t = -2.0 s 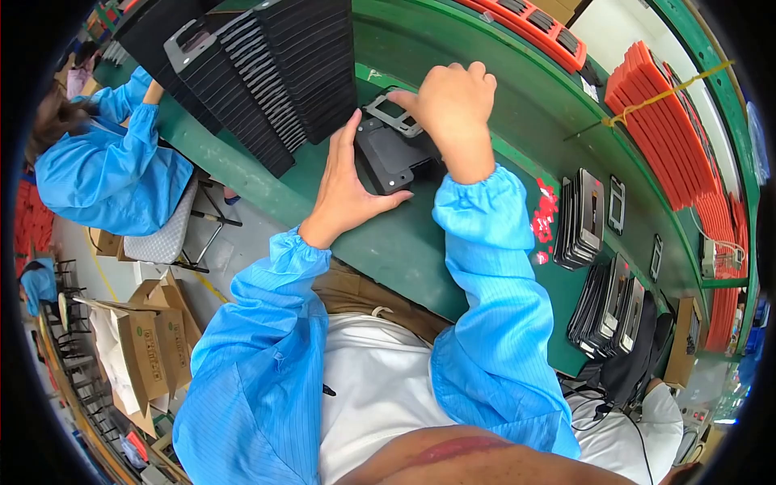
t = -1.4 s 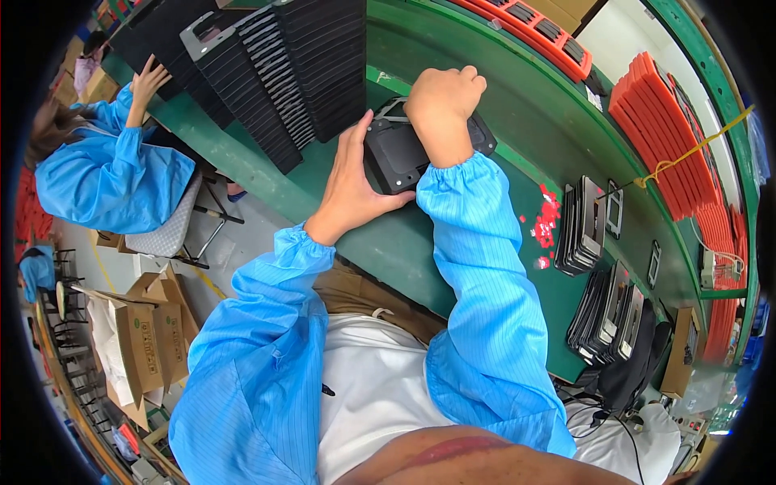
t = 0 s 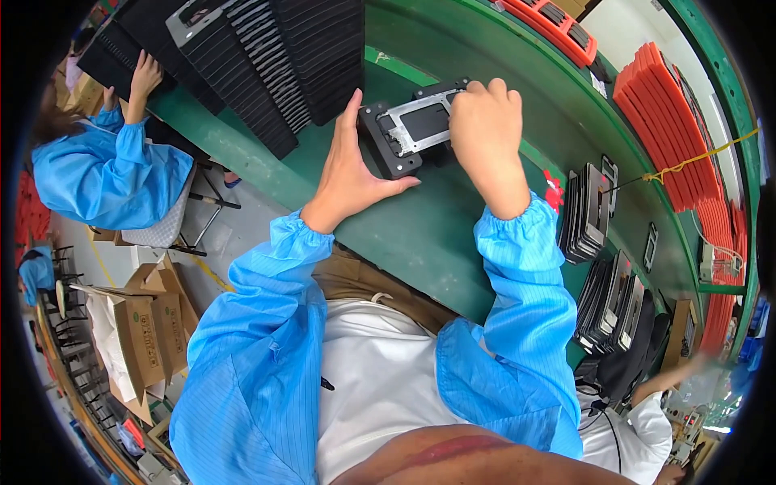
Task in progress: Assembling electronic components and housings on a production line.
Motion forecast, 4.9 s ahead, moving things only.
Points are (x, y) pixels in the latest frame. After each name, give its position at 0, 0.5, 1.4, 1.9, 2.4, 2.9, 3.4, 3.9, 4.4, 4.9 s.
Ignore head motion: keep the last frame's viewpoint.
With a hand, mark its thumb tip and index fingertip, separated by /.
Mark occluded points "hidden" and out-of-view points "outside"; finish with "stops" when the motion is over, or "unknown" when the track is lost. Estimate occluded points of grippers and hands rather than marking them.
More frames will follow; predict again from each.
silver metal phone frame: (423, 122) (448, 131) stops
phone screen with silver back: (595, 206) (595, 206) (595, 206) (595, 206) (622, 214) (485, 198) (474, 233) (448, 202) (443, 146) (436, 109)
clear film with red tab: hidden hidden hidden hidden (626, 172) (533, 155) (567, 140) (547, 185) hidden hidden
left hand: (412, 183)/(355, 90) (401, 178)/(354, 87) (398, 177)/(352, 89) (393, 174)/(349, 85) (380, 167)/(331, 101) (474, 215)/(506, 212) (467, 238)/(475, 245) (444, 211)/(463, 222) (400, 131)/(467, 149) (418, 131)/(403, 62)
right hand: (458, 112)/(467, 112) (590, 62)/(524, 26) (619, 91)/(553, 54) (632, 151)/(630, 169) (624, 197)/(630, 193) (541, 168)/(522, 146) (566, 141)/(572, 133) (551, 182)/(555, 184) (487, 171)/(457, 152) (510, 106)/(487, 88)

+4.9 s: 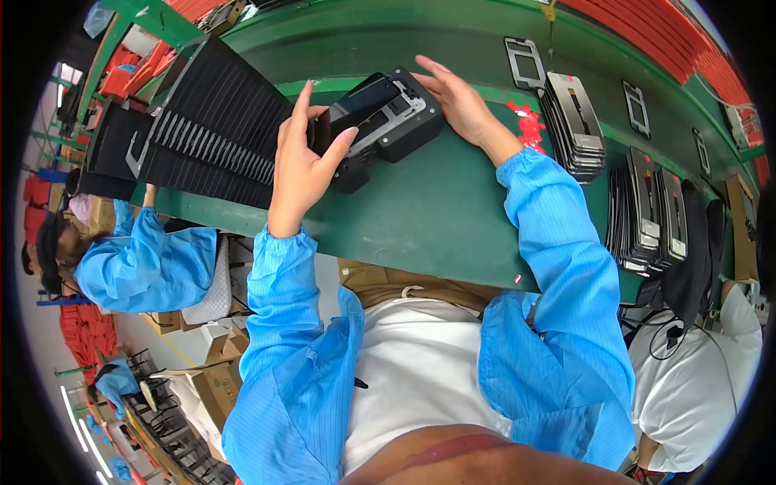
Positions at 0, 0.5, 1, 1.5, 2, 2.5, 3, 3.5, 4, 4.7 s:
silver metal phone frame: (524, 62) (524, 62) (524, 62) (524, 62) (524, 62) (524, 62) (524, 62) (524, 62) (524, 62) (370, 62)
phone screen with silver back: (360, 108) (383, 105) (376, 113) (377, 114) (381, 116) (375, 128) (366, 122) (155, 88) hidden hidden
black plastic jig tray: (382, 124) (382, 124) (382, 124) (382, 124) (382, 124) (379, 132) (372, 126) (156, 94) stops
thin tool on yellow cord: (550, 34) (550, 34) (550, 34) (546, 30) (542, 25) (415, 148) (400, 124) (553, 13) (580, 60) (598, 105)
left hand: (352, 135)/(310, 87) (386, 124)/(350, 69) (380, 136)/(340, 80) (345, 148)/(339, 118) (356, 170)/(351, 129) (368, 176)/(356, 122) (368, 171)/(350, 121) (154, 143)/(139, 113) (267, 210)/(231, 161) (375, 185)/(300, 123)
right hand: (435, 64)/(412, 60) (424, 77)/(410, 65) (410, 93)/(402, 72) (421, 85)/(416, 60) outside/(516, 0) (396, 120)/(410, 152) (375, 96)/(390, 131) outside (479, 15)/(470, 11) (425, 51)/(429, 52)

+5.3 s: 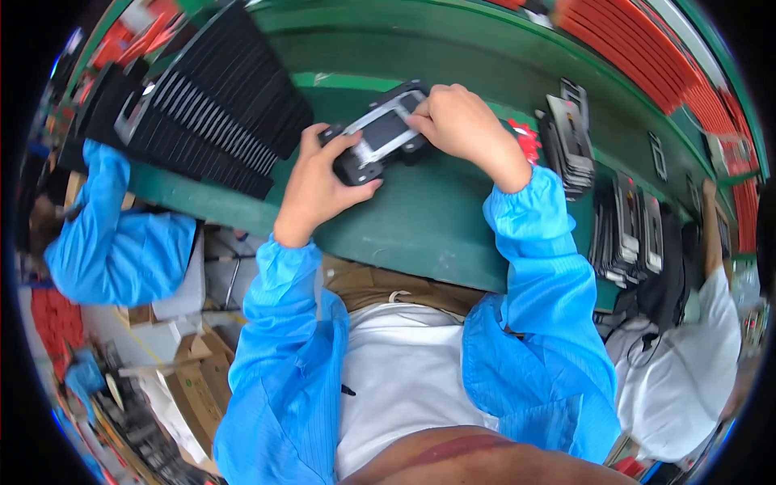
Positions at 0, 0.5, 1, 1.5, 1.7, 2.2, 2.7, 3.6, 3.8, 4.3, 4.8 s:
silver metal phone frame: (383, 131) (405, 129) (405, 129) (405, 129) (405, 129) (405, 129) (405, 129) (405, 129) (405, 129) hidden hidden
phone screen with silver back: (569, 129) (562, 128) (541, 112) (429, 166) (434, 170) (450, 197) (426, 167) (373, 119) (387, 114) (383, 128) (371, 134)
thin tool on yellow cord: (626, 88) (626, 88) (626, 88) (626, 88) (626, 88) (626, 88) (626, 88) (626, 88) (626, 88) (626, 88) (600, 77)
clear film with red tab: hidden (559, 110) (562, 73) (434, 112) (436, 121) (505, 118) hidden hidden hidden hidden hidden
left hand: (367, 186)/(355, 135) (345, 179)/(295, 131) (422, 192)/(418, 147) (416, 164)/(448, 161) (418, 166)/(450, 173) (432, 181)/(461, 206) (384, 155)/(447, 158) (356, 140)/(331, 96) (380, 138)/(360, 87) (381, 156)/(357, 104) (357, 162)/(332, 116)
right hand: (421, 116)/(432, 111) (560, 116)/(574, 115) (557, 100)/(555, 74) (439, 117)/(436, 120) (443, 119)/(444, 114) (504, 112)/(510, 107) (460, 136)/(455, 130) (441, 84)/(419, 82) (434, 85)/(410, 86) (411, 114)/(404, 92) (408, 117)/(401, 95)

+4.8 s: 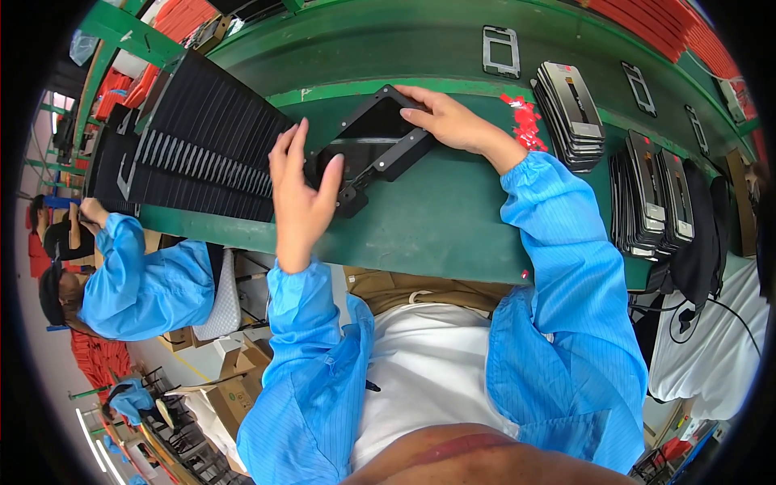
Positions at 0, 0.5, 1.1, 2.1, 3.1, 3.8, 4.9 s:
silver metal phone frame: (501, 52) (501, 52) (501, 52) (501, 52) (362, 118) (366, 146) (341, 155)
phone screen with silver back: (364, 137) (367, 136) (345, 138) (133, 117) hidden hidden hidden
phone screen with silver back: (571, 96) (571, 96) (571, 96) (571, 96) (571, 96) (571, 96) (395, 156)
black plastic jig tray: (367, 144) (367, 144) (339, 150) (128, 126) (146, 110) (135, 118) (135, 118)
thin tool on yellow cord: (576, 25) (547, 22) (380, 139) (501, 28) (514, 50) stops
left hand: (350, 169)/(317, 128) (343, 190)/(329, 149) (345, 184)/(325, 136) (134, 164)/(118, 140) (129, 167)/(123, 142) (131, 163)/(106, 152) (393, 180)/(409, 150)
right hand: (400, 113)/(390, 91) (493, 3)/outside (377, 125)/(397, 160) outside/(494, 6) (388, 95)/(398, 90) (403, 118)/(414, 110) (416, 120)/(379, 91)

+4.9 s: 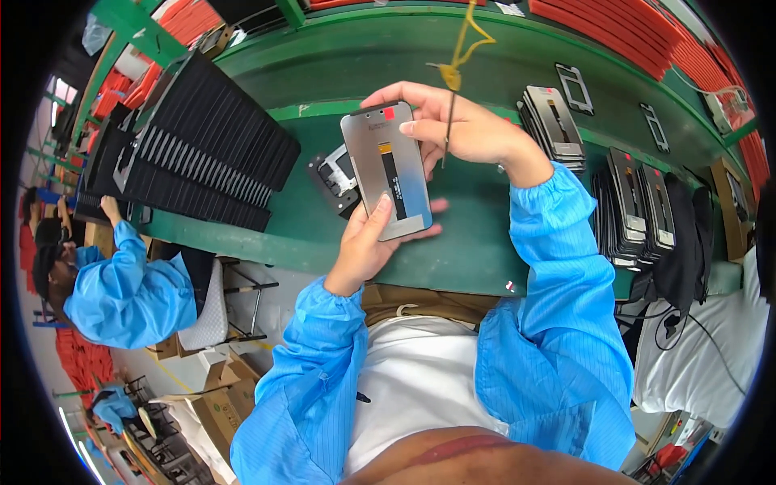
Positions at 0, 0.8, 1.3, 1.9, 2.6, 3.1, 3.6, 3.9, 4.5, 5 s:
phone screen with silver back: (388, 171) (427, 216) (373, 178) (353, 145) (375, 141) (370, 145) (365, 153) (367, 148) (364, 154) (356, 146)
black plastic jig tray: (336, 179) (336, 179) (336, 179) (336, 179) (336, 179) (336, 179) (336, 179) (336, 179) (336, 179) (346, 161)
thin tool on yellow cord: (449, 121) (449, 121) (449, 121) (449, 121) (449, 121) (449, 121) (449, 121) (448, 113) (446, 96) (366, 147)
clear film with red tab: (388, 114) (486, 113) hidden hidden hidden hidden hidden hidden hidden hidden
left hand: (385, 195)/(399, 167) (404, 231)/(428, 228) (338, 186)/(392, 174) (345, 170)/(314, 130) (373, 164)/(344, 113) (368, 169)/(341, 119) (336, 194)/(325, 161) (338, 195)/(329, 161) (351, 202)/(334, 157) (344, 184)/(328, 150)
right hand: (408, 138)/(375, 110) (483, 109)/(490, 104) (429, 135)/(421, 130) (414, 108)/(403, 97) (404, 120)/(398, 103) (400, 126)/(396, 109) (400, 130)/(394, 108) (399, 130)/(390, 111) (443, 68)/(427, 68) (373, 152)/(361, 148)

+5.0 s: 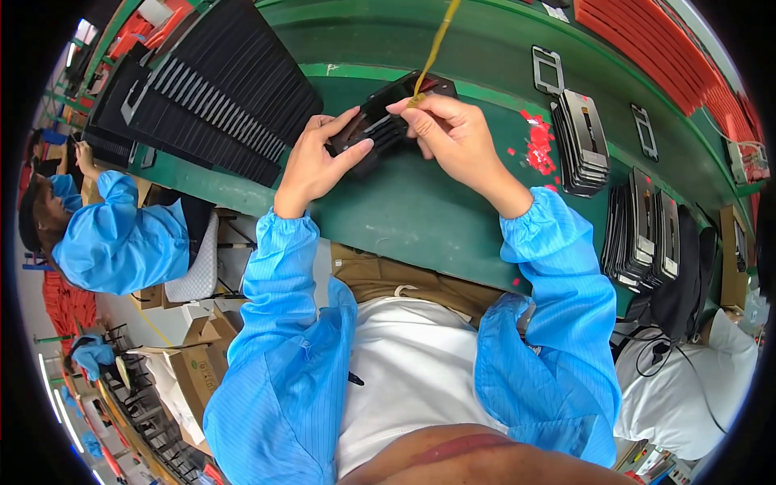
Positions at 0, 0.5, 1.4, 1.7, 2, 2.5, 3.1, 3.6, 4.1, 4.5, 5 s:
silver metal phone frame: (547, 70) (547, 70) (547, 70) (547, 70) (547, 70) (516, 41) (459, 48) (386, 139) (384, 140) (404, 125) (404, 125)
phone screen with silver back: (386, 112) (384, 112) (392, 129) (321, 88) (156, 29) hidden hidden hidden hidden hidden hidden
black plastic jig tray: (389, 118) (387, 117) (394, 134) (322, 92) (154, 35) (163, 35) (168, 35) (150, 62) (169, 39) stops
thin tool on yellow cord: (400, 113) (408, 146) (403, 156) (414, 159) (453, 103) (524, 4) stops
left hand: (367, 148)/(355, 111) (372, 151)/(357, 111) (378, 172)/(363, 128) (311, 142)/(292, 75) (132, 90)/(125, 60) (133, 94)/(131, 68) (134, 98)/(130, 67) (138, 86)/(134, 63) (345, 184)/(274, 133) (388, 184)/(334, 123) (411, 206)/(398, 159)
right hand: (407, 118)/(394, 113) (398, 138)/(399, 148) (396, 148)/(405, 155) (402, 151)/(408, 157) (448, 82)/(433, 99) (495, 38)/(503, 42) (479, 48)/(485, 49) (414, 126)/(419, 123) (415, 129)/(429, 123) (579, 105)/(591, 108) (572, 91)/(582, 89)

